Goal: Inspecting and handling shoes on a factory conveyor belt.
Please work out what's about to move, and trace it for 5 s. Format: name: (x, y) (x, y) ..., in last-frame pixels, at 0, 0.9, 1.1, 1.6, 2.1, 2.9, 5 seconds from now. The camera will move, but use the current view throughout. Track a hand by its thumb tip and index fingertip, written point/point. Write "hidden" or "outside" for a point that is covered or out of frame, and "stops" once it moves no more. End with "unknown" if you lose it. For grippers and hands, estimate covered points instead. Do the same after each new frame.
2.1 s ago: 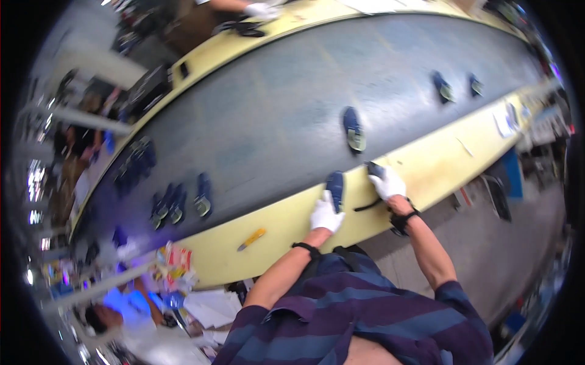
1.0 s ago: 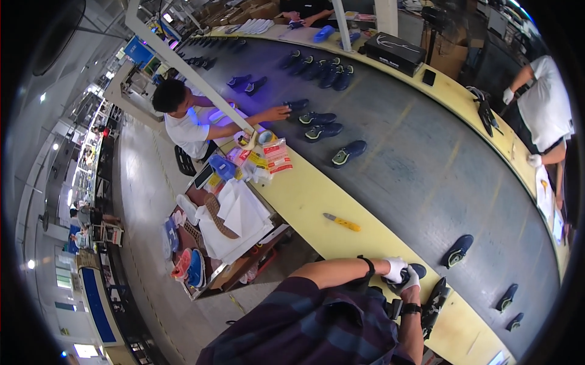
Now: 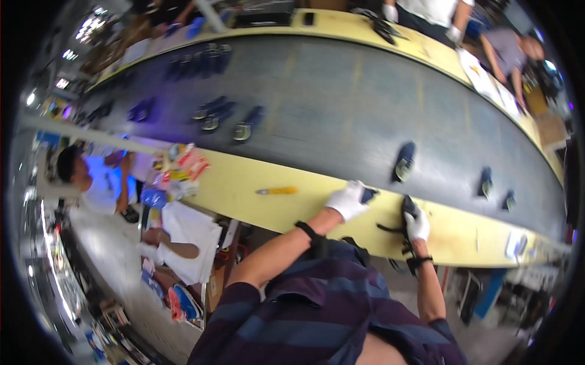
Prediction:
navy sneaker with green trim: (365, 194) (373, 208) (348, 204) (296, 123) (292, 114) stops
navy sneaker with green trim: (404, 162) (404, 162) (404, 162) (404, 162) (406, 163) (371, 190) (357, 191)
black handheld iron with hose: (410, 219) (410, 223) (421, 230) stops
left hand: (366, 204)/(359, 186) (367, 215)/(359, 200) (344, 207)/(331, 198) (295, 133)/(289, 134) (324, 182)/(314, 173) (349, 203)/(352, 187) (341, 199)/(336, 191)
right hand: (407, 212)/(413, 207) (399, 211)/(406, 214) (413, 218)/(420, 219) (426, 198)/(434, 194) (400, 166)/(408, 167) (357, 199)/(363, 192) (430, 215)/(438, 213)

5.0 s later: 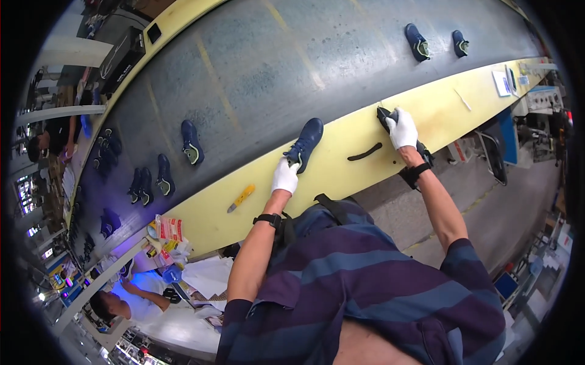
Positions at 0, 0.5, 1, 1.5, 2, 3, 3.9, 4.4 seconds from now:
navy sneaker with green trim: (304, 145) (299, 144) (298, 140) (304, 142) (311, 143) (326, 132) (320, 140) (254, 145)
black handheld iron with hose: (399, 130) (334, 154) (325, 156) (388, 135) (393, 136) (395, 132) (369, 133) (388, 134)
left hand: (297, 163)/(288, 158) (294, 161)/(290, 158) (295, 161)/(292, 158) (305, 161)/(292, 154) (312, 165)/(304, 150) (334, 146)/(317, 121) (325, 149)/(309, 137) (256, 159)/(250, 155)
right hand: (392, 115)/(399, 108) (308, 160)/(315, 149) (301, 159)/(311, 153) (367, 132)/(374, 127) (302, 140)/(306, 144) (379, 123)/(381, 119) (348, 120)/(362, 121) (374, 132)/(383, 126)

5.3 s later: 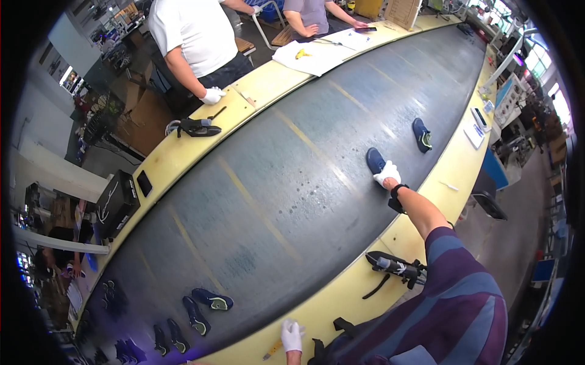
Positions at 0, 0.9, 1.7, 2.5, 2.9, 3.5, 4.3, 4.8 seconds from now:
navy sneaker with green trim: (378, 165) (318, 294) (326, 289) (332, 289) (330, 290) (330, 291) (333, 293) (327, 292)
left hand: (292, 324)/(286, 320) (322, 311)/(311, 303) (323, 310)/(314, 307) (326, 308)/(318, 304) (324, 307)/(318, 304) (324, 307)/(317, 305) (326, 309)/(322, 306) (327, 310)/(311, 303)
right hand: (374, 176)/(386, 166) (320, 318)/(325, 306) (314, 311)/(317, 306) (322, 308)/(323, 301) (322, 313)/(323, 308) (328, 311)/(323, 306) (326, 313)/(327, 307) (350, 302)/(346, 296)

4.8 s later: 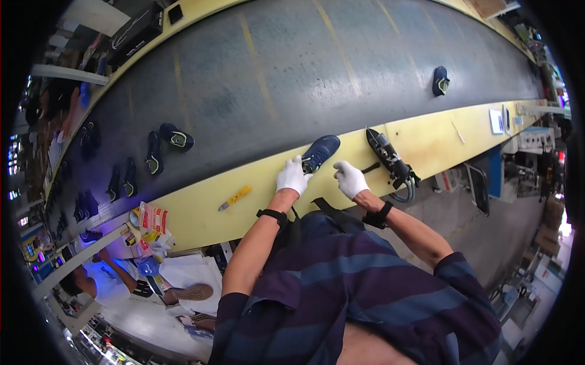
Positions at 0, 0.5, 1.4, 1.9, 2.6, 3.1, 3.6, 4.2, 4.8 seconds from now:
navy sneaker with green trim: (318, 153) (322, 155) (315, 157) (338, 150) (335, 178) (371, 176) (373, 168) (306, 174) (209, 122)
black handheld iron with hose: (387, 153) (388, 156) (368, 158) (400, 158) (400, 158) (393, 158) (372, 165) (391, 158) (391, 164)
left hand: (311, 174)/(297, 160) (309, 173)/(302, 172) (307, 174)/(302, 177) (314, 176)/(311, 177) (315, 190)/(308, 168) (339, 175)/(322, 148) (346, 163)/(329, 150) (300, 168)/(293, 165) (209, 145)/(201, 147)
right hand: (338, 172)/(335, 164) (373, 152)/(381, 148) (352, 156)/(359, 156) (308, 153)/(315, 147) (314, 163)/(301, 169) (375, 147)/(382, 141) (354, 161)/(360, 156) (375, 153)/(384, 152) (409, 103)/(416, 105)

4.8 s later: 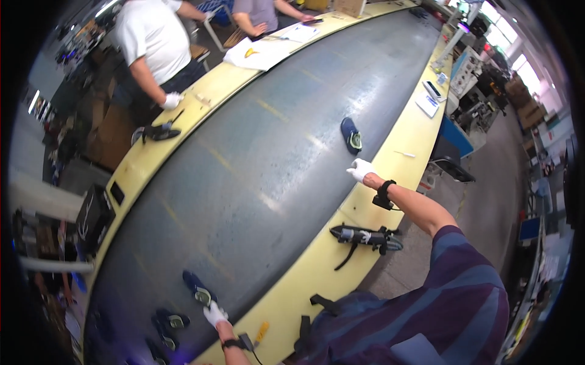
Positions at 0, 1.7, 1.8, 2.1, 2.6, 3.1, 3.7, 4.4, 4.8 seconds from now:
navy sneaker with green trim: (199, 288) (187, 297) stops
navy sneaker with green trim: (351, 135) (302, 278) (302, 276) (301, 275) (302, 276) (303, 280) (297, 282) (289, 280) (287, 277)
black handheld iron with hose: (360, 236) (360, 236) (360, 236) (360, 236) (360, 236) (360, 236) (353, 236) (318, 284) (315, 276)
left hand: (210, 303)/(205, 305) (295, 292)/(286, 287) (295, 293)/(286, 288) (292, 293)/(283, 290) (297, 290)/(286, 287) (297, 288)/(294, 284) (296, 292)/(285, 293) (294, 291)/(295, 293) (294, 289)/(289, 289)
right hand: (344, 171)/(351, 166) (287, 290)/(288, 285) (287, 289)/(288, 284) (282, 292)/(287, 288) (288, 298)/(291, 292) (290, 297)/(293, 292) (339, 236)/(343, 228) (301, 297)/(307, 287) (298, 287)/(305, 278)

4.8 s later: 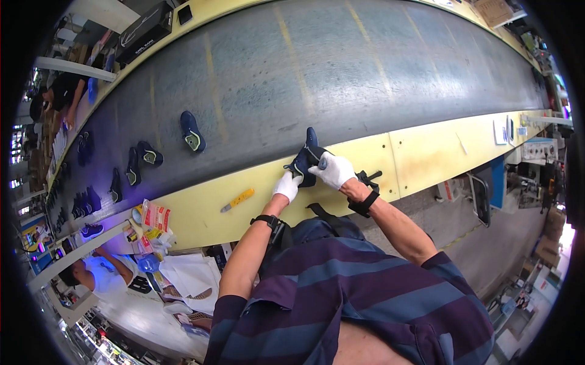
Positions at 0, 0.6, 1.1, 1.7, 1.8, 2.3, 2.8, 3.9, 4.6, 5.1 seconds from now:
navy sneaker with green trim: (306, 156) (314, 159) (315, 159) (317, 172) (319, 171) (329, 154) (327, 164) (305, 176) (316, 162) (305, 169)
black handheld iron with hose: (335, 169) (377, 168) (390, 163) (390, 163) (390, 163) (383, 161) (355, 169) (383, 166) stops
left hand: (300, 176)/(294, 174) (306, 176)/(297, 174) (322, 178)/(314, 173) (317, 184)/(306, 169) (319, 183)/(308, 167) (335, 167)/(316, 151) (331, 172)/(319, 159) (299, 198)/(289, 177) (312, 185)/(306, 176) (292, 176)/(300, 181)
right hand: (312, 170)/(323, 167) (355, 168)/(364, 163) (316, 151)/(316, 156) (335, 163)/(328, 170) (346, 157)/(342, 162) (368, 153)/(375, 149) (339, 158)/(349, 159) (337, 165)/(341, 164) (330, 135)/(310, 139) (318, 146)/(300, 142)

